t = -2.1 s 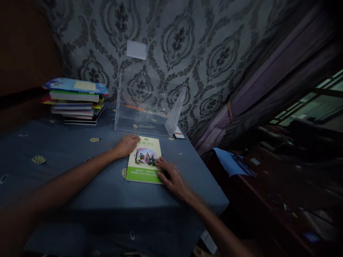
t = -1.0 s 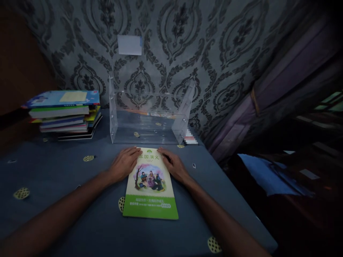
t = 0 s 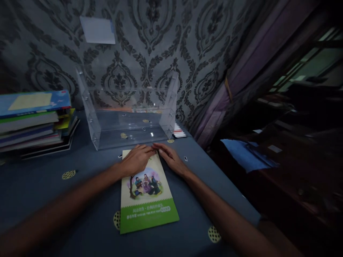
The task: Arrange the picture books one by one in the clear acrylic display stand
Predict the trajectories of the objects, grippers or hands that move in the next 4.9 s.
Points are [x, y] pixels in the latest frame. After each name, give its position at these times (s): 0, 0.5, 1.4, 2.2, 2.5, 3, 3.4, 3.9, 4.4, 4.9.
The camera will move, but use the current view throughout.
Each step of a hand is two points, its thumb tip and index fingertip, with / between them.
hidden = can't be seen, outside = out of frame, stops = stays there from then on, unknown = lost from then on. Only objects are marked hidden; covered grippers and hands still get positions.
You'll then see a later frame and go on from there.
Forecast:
green and cream picture book: [145, 186] [145, 186] [145, 186] [145, 186] [145, 186] [144, 182] [131, 190] stops
left hand: [147, 158]/[157, 155] [152, 182]/[165, 179] [160, 225]/[169, 207] [144, 198]/[147, 188] [129, 180]/[128, 164] [130, 172]/[128, 160] [124, 167]/[127, 162] [155, 197]/[151, 177] [153, 191]/[151, 183] [154, 187]/[152, 186]
right hand: [158, 150]/[151, 144] [156, 154]/[150, 147] [155, 159]/[148, 150] [165, 208]/[156, 183] [165, 209]/[156, 184] [164, 209]/[157, 183] [160, 178]/[155, 165] [166, 159]/[159, 154] [170, 159]/[162, 155] [172, 158]/[164, 154]

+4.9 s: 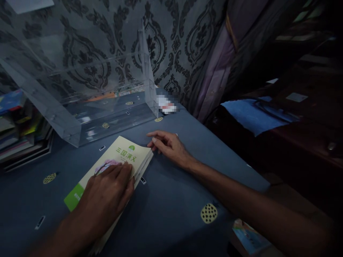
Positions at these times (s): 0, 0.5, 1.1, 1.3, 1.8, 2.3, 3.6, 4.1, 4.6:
green and cream picture book: [110, 180] [110, 180] [110, 180] [110, 180] [110, 180] [111, 180] [99, 168] stops
left hand: [130, 176]/[133, 174] [132, 179]/[134, 169] [125, 151]/[128, 142] [132, 154]/[139, 145] [138, 164]/[156, 158] [118, 188]/[137, 180] [114, 200]/[111, 174] [110, 202]/[109, 185] [107, 200]/[109, 188]
right hand: [152, 139]/[144, 137] [154, 135]/[146, 134] [150, 143]/[143, 142] [149, 142]/[143, 142] [150, 140]/[143, 140] [143, 150]/[139, 150] [115, 149]/[109, 148] [118, 183]/[110, 187] [119, 182]/[112, 183]

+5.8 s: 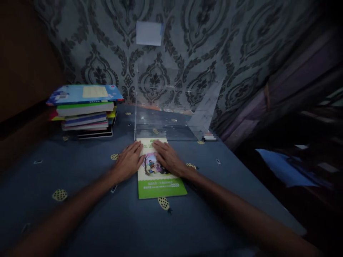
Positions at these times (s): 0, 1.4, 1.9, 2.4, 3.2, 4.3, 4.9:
green and cream picture book: [158, 165] [191, 162] [202, 173] [188, 161] [196, 149] [195, 146] [197, 140]
left hand: [144, 156]/[143, 146] [176, 133]/[180, 141] unknown
right hand: [155, 157]/[149, 147] [204, 141]/[186, 143] [213, 154]/[192, 151] [209, 142]/[192, 142] [212, 149]/[192, 144] [209, 139]/[199, 134] [213, 138]/[201, 131]

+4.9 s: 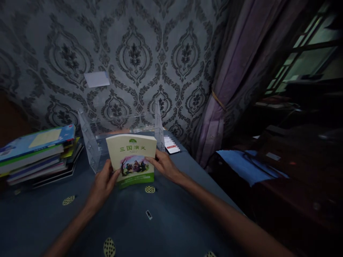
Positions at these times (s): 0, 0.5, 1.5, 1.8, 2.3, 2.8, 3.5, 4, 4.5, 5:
green and cream picture book: [133, 163] [132, 164] [136, 170] [136, 169] [136, 169] [135, 169] [132, 168] [133, 168] [134, 168] [136, 169]
left hand: [121, 169]/[118, 167] [119, 175]/[117, 172] [118, 180]/[117, 184] [120, 179]/[118, 185] [120, 180]/[118, 184] [120, 180]/[118, 185] [119, 180]/[117, 181] [118, 180]/[117, 179] [118, 180]/[118, 182] [119, 180]/[120, 182]
right hand: [145, 158]/[141, 152] [146, 165]/[142, 163] [150, 170]/[145, 161] [150, 169]/[146, 162] [151, 170]/[147, 168] [151, 170]/[149, 170] stops

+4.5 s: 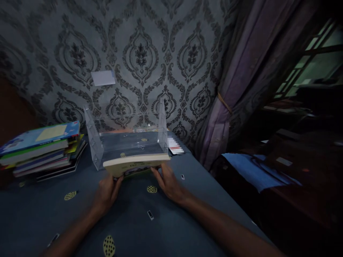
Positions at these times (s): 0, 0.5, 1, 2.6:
green and cream picture book: [137, 166] [138, 167] [139, 168] [135, 154]
left hand: [120, 177]/[120, 179] [121, 178]/[121, 180] [121, 179]/[121, 182] [120, 161]/[117, 151]
right hand: [153, 168]/[152, 170] [154, 169]/[152, 169] [154, 169]/[149, 162] [148, 151]/[146, 148]

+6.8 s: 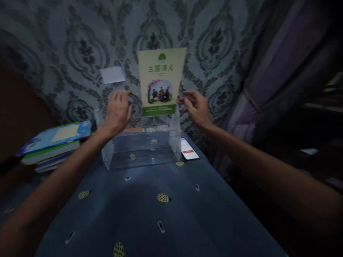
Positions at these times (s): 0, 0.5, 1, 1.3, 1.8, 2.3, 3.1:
blue picture book with cream panel: [60, 135] [60, 135] [60, 136] [55, 137] [76, 183] [108, 221] [108, 221]
left hand: [132, 106]/[134, 95] [85, 137]/[78, 128] [80, 136]/[78, 134] [57, 142]/[60, 132] [62, 215]/[70, 197] [70, 203]/[77, 186] [66, 168]/[72, 157]
right hand: [182, 97]/[182, 95] [150, 165]/[145, 164] [146, 175]/[143, 175] stops

